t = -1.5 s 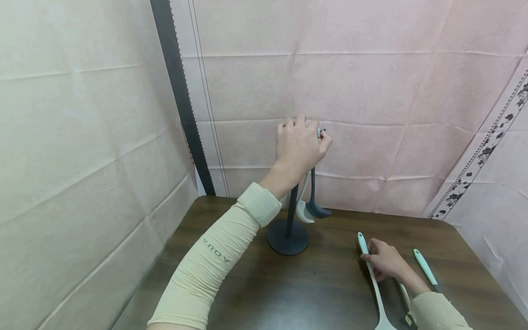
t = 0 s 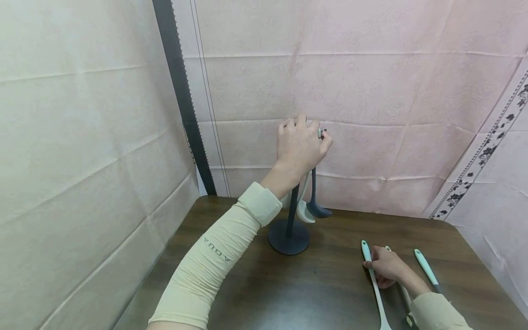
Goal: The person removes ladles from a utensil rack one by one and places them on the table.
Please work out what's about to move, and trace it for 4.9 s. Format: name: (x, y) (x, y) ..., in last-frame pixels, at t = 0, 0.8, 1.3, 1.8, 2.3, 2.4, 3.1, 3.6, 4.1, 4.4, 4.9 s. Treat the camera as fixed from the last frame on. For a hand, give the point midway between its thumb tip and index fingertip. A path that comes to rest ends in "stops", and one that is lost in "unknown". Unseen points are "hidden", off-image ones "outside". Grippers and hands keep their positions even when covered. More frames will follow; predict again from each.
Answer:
right hand: (366, 264) (367, 258) (365, 247) (360, 242) (356, 236) (356, 233) (345, 214) (340, 202) (332, 185) (330, 174) (324, 159)

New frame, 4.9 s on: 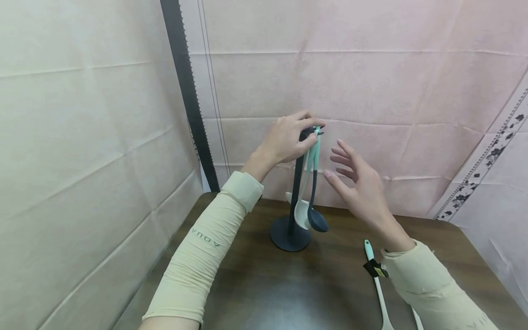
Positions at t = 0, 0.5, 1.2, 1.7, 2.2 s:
right hand: (329, 157) (317, 147) (312, 146) (314, 148) (315, 149)

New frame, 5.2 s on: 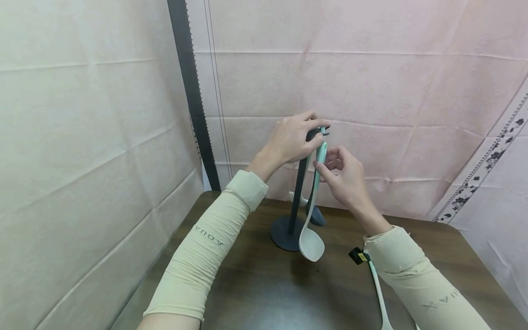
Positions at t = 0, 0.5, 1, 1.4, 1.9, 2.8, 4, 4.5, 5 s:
white ladle with mint handle: (313, 205) (317, 208) (323, 210) (325, 213) (331, 219) (340, 234) (348, 254) (349, 265) (350, 270)
right hand: (316, 159) (322, 160) (327, 161) (330, 162) (333, 168) (339, 182) (345, 199) (345, 208) (343, 214)

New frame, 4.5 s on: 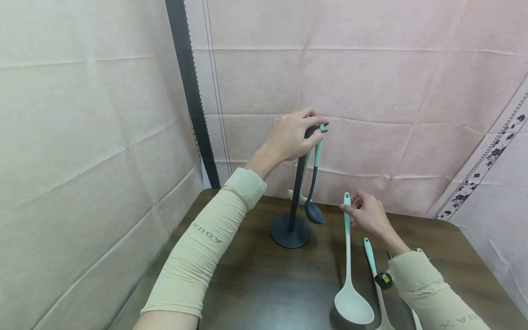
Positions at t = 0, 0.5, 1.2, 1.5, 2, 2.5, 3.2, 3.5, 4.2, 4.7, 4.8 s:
white ladle with mint handle: (348, 262) (349, 267) (349, 274) (349, 276) (348, 277) (347, 280) (347, 281) stops
right hand: (344, 206) (342, 211) (342, 219) (342, 222) (341, 224) (340, 229) (341, 232) (339, 234) (338, 239) stops

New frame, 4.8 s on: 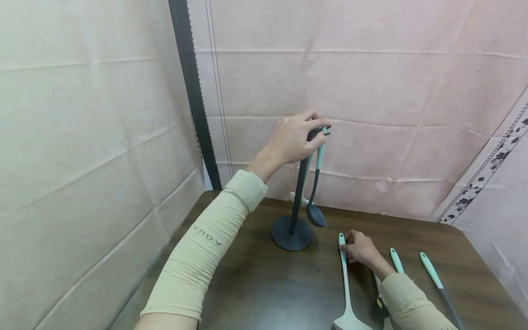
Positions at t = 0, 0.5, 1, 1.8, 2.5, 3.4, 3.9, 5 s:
right hand: (341, 245) (341, 244) (340, 244) (339, 241) (343, 227) (337, 202) (334, 190) (326, 151)

